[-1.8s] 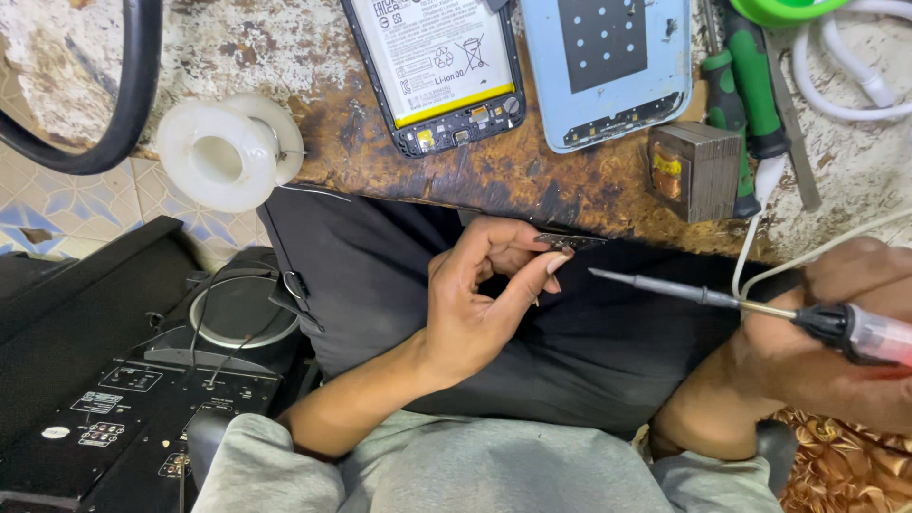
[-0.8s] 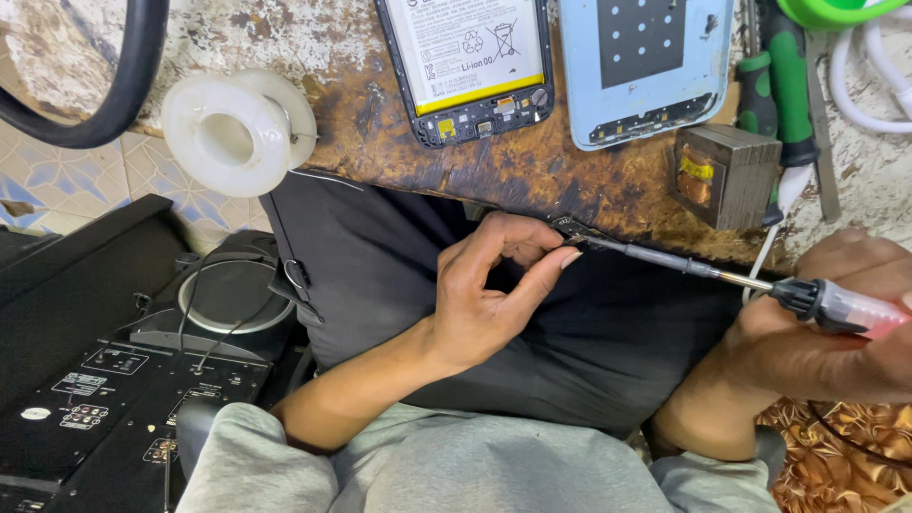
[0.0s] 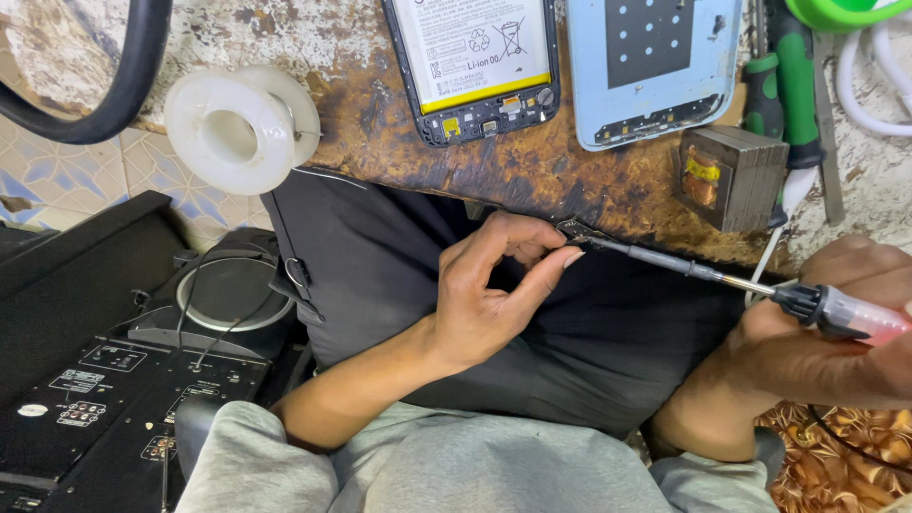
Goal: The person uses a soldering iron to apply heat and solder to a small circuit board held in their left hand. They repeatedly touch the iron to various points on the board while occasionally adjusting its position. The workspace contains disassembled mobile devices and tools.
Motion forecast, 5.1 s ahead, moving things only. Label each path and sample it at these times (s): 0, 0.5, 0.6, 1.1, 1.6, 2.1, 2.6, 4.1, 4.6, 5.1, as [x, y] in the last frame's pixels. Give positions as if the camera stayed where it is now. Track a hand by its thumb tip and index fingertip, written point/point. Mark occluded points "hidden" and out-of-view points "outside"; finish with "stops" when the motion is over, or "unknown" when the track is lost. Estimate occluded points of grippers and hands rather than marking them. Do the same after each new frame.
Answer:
soldering iron with red light: [799, 302] [801, 304] [800, 304] [795, 311] [784, 330] [790, 338] [784, 329] [774, 331] [771, 339] [782, 339]
right hand: outside/[845, 332] outside/[853, 335] outside/[846, 338] outside/[838, 347] [909, 389]/[839, 373] [873, 335]/[902, 407] outside/[843, 369] [899, 408]/[848, 369] [879, 403]/[858, 372] outside/[841, 378]

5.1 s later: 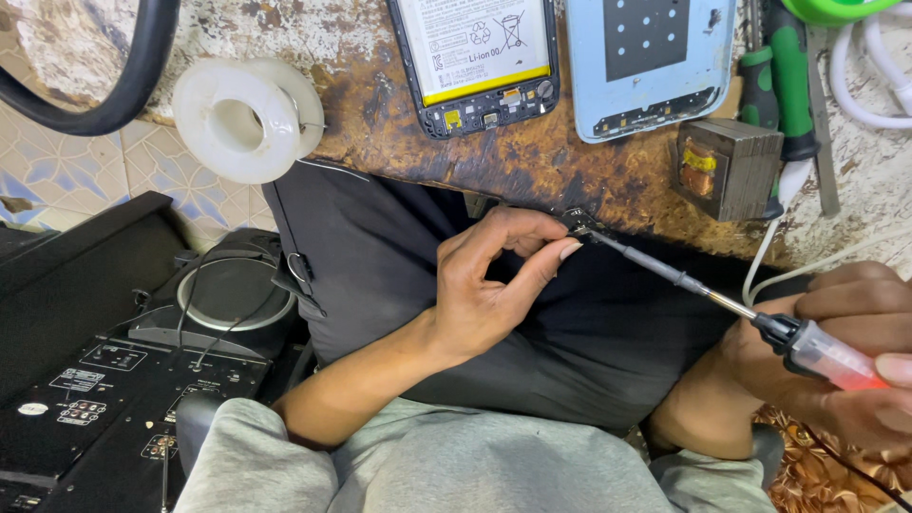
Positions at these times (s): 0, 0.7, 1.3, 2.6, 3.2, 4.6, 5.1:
small black circuit board: [581, 224] [582, 223] [584, 225] [582, 231] [595, 214] [599, 243] [599, 239]
soldering iron with red light: [778, 332] [775, 331] [779, 334] [791, 344] [858, 346] [741, 362] [738, 352]
left hand: [572, 245]/[559, 233] [573, 247]/[560, 234] [568, 245]/[557, 231] [561, 243]/[553, 227] [580, 216]/[581, 196] [588, 209]/[598, 212] [596, 206]/[601, 208]
right hand: [910, 408]/[836, 370] [900, 397]/[818, 369] [903, 415]/[821, 368] [907, 411]/[841, 371] outside/[865, 358] [770, 399]/[800, 379] [766, 383]/[799, 372]

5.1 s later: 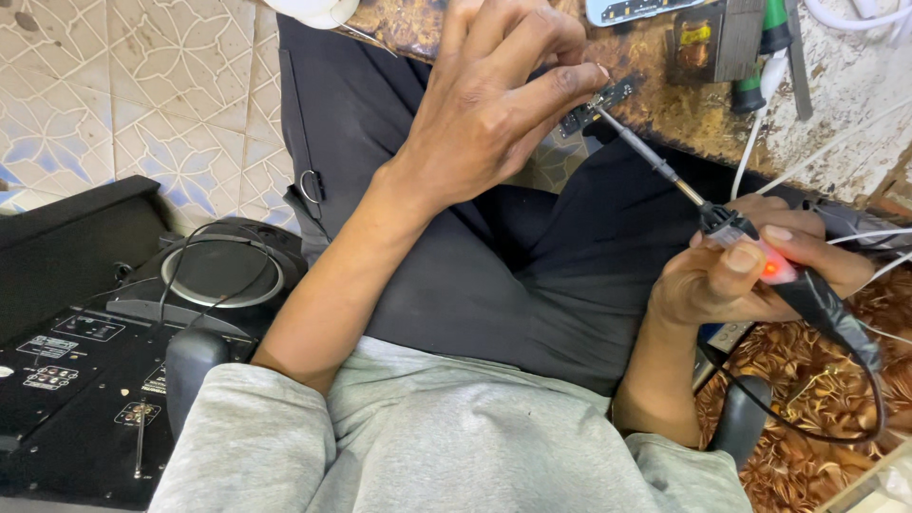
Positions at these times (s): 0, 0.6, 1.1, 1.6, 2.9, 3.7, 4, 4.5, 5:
left hand: [593, 72]/[598, 73] [587, 76]/[594, 77] [591, 80]/[597, 78] [592, 82]/[598, 80] [595, 85]/[597, 78] [595, 83]/[596, 79] [592, 84]/[597, 78] [574, 74]/[599, 77] [574, 74]/[599, 77]
right hand: [749, 241]/[777, 241] [763, 244]/[781, 249] [790, 276]/[782, 243] [791, 272]/[780, 241] [785, 272]/[777, 249] [788, 265]/[777, 246] [786, 270]/[780, 246] [787, 262]/[785, 246] [780, 255]/[782, 241]

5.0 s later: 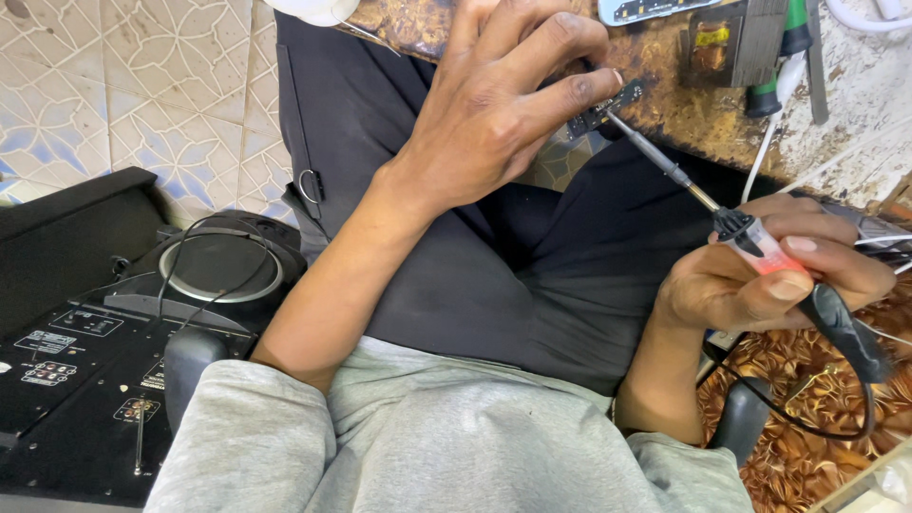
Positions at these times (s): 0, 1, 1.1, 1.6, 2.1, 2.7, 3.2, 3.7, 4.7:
soldering iron with red light: [732, 227] [727, 229] [726, 229] [722, 231] [730, 224] [729, 231] [732, 232] [731, 227] [849, 251]
left hand: [587, 75]/[612, 77] [583, 65]/[607, 78] [585, 68]/[610, 76] [587, 72]/[613, 80] [585, 72]/[612, 79] [588, 77]/[615, 80] [586, 76]/[613, 80] [587, 77]/[610, 79] [601, 109]/[593, 103]
right hand: [797, 266]/[797, 249] [779, 270]/[791, 257] [779, 270]/[788, 256] [769, 275]/[784, 260] [790, 258]/[793, 248] [799, 268]/[792, 257] [798, 270]/[790, 259] [792, 266]/[791, 254] outside/[854, 261]

